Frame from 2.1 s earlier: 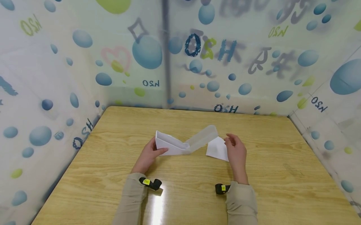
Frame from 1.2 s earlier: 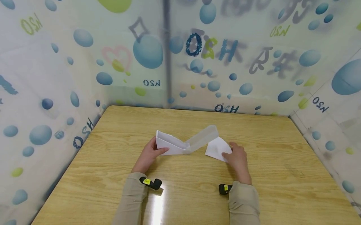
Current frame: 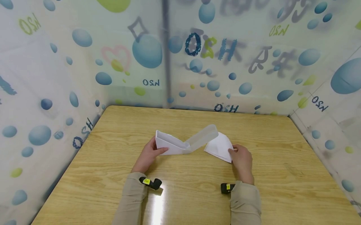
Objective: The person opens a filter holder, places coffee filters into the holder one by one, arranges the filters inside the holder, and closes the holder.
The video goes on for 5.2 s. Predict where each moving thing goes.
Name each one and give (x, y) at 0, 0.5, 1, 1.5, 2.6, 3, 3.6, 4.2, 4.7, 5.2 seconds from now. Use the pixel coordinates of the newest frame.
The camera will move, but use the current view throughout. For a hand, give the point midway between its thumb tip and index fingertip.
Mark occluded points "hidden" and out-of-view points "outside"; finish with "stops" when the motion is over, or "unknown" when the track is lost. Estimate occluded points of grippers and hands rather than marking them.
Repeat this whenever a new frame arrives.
white paper coffee filter: (219, 147) (220, 148) (220, 148) (218, 148) (225, 132) (226, 127) (225, 121) (223, 116) (207, 118) (190, 124)
right hand: (228, 148) (230, 147) (230, 147) (228, 148) (230, 138) (232, 136) (232, 134) (229, 128) (216, 128) (201, 133)

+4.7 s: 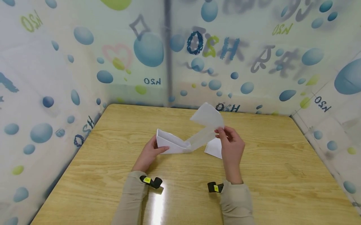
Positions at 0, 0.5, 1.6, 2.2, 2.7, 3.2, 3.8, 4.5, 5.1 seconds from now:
white paper coffee filter: (208, 117) (191, 123) (178, 132) (176, 134) (173, 136) (171, 137) stops
right hand: (217, 128) (202, 132) (189, 137) (187, 139) (184, 141) (182, 142) (180, 145) stops

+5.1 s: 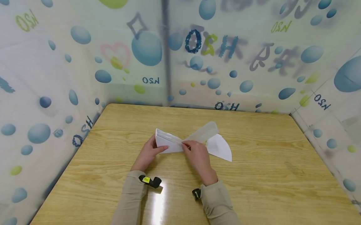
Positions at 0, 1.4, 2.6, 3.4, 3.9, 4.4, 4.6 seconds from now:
right hand: (179, 144) (178, 142) (201, 138) (213, 138) (218, 139) (216, 142) (216, 145)

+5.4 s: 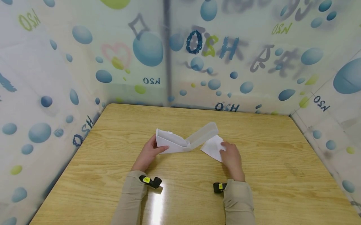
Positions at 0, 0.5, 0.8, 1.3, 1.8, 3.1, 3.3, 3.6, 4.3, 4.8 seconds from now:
white paper coffee filter: (214, 148) (214, 149) (213, 149) (213, 149) (214, 148) (225, 126) (226, 124) (227, 121) (216, 120) (204, 122)
right hand: (219, 147) (222, 145) (220, 146) (219, 145) (221, 143) (232, 132) (233, 130) (234, 128) (225, 127) (214, 128)

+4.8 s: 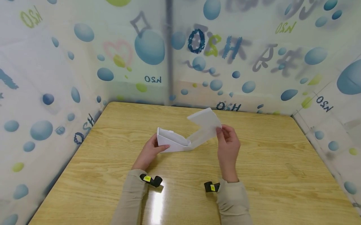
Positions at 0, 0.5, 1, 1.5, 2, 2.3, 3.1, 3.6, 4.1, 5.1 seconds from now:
white paper coffee filter: (206, 122) (191, 131) (184, 135) (177, 138) (175, 138) (173, 137) stops
right hand: (215, 128) (199, 131) (193, 133) (185, 136) (183, 137) (180, 137) (180, 138) stops

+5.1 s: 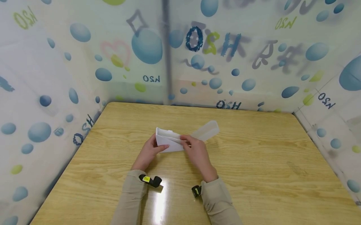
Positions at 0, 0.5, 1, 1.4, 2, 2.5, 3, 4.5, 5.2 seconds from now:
right hand: (178, 139) (190, 132) (206, 126) (209, 127) (208, 129) (208, 127) (208, 125) (188, 127) (181, 133)

